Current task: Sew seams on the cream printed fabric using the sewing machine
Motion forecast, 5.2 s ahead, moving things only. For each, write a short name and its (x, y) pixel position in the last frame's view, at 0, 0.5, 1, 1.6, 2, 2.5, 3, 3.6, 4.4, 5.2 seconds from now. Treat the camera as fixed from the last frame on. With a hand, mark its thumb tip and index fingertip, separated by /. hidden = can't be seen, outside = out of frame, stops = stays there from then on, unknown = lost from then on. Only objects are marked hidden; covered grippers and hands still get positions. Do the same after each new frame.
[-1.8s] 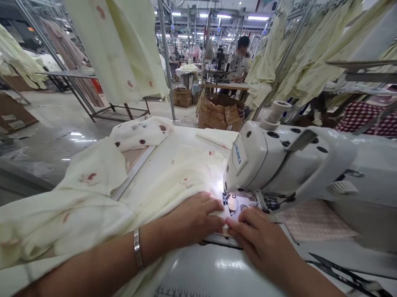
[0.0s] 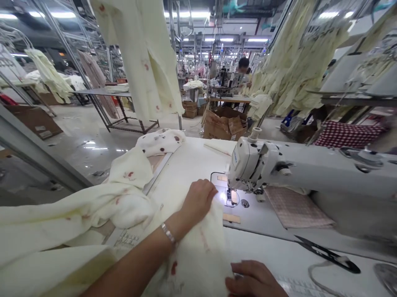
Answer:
cream printed garment: (140, 227) (97, 234) (160, 265) (151, 228) (151, 221) (152, 221) (155, 219) (153, 215) (155, 201) (157, 194)
left hand: (213, 187)/(213, 190) (274, 293)/(264, 296) (199, 169)/(207, 167) (213, 203)/(213, 203) (223, 208)/(219, 208) (223, 209)/(221, 211) (222, 203)/(219, 206) (223, 198)/(221, 202) (230, 209)/(230, 199) (225, 187)/(223, 190)

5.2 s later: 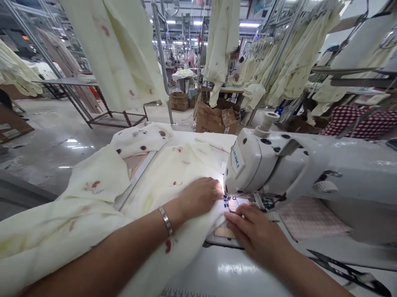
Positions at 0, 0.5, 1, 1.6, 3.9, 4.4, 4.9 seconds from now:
cream printed garment: (130, 214) (127, 217) (124, 219) (119, 232) (131, 207) (140, 247) (142, 237)
right hand: (234, 222)/(226, 214) outside/(99, 290) (241, 273)/(233, 256) (232, 267)/(223, 245) unknown

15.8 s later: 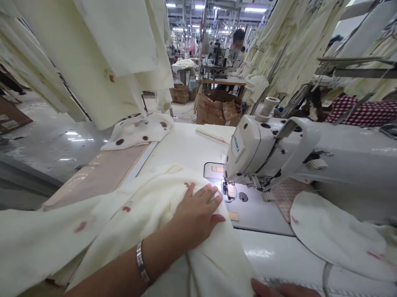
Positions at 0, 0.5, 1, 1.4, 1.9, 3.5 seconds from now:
cream printed garment: (140, 227) (146, 215) (153, 223) (158, 219) (167, 198) (136, 296)
left hand: (222, 217)/(222, 200) (228, 212)/(227, 197) (229, 247)/(226, 217) (228, 242)/(226, 213) (216, 184)/(219, 170) (153, 204)/(162, 220)

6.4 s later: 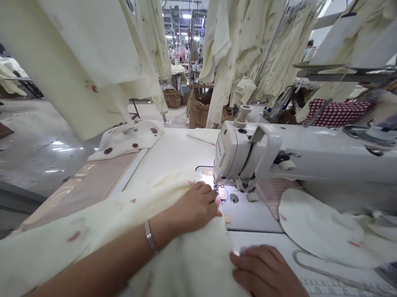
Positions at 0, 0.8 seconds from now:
left hand: (222, 212)/(216, 204) (228, 263)/(225, 226)

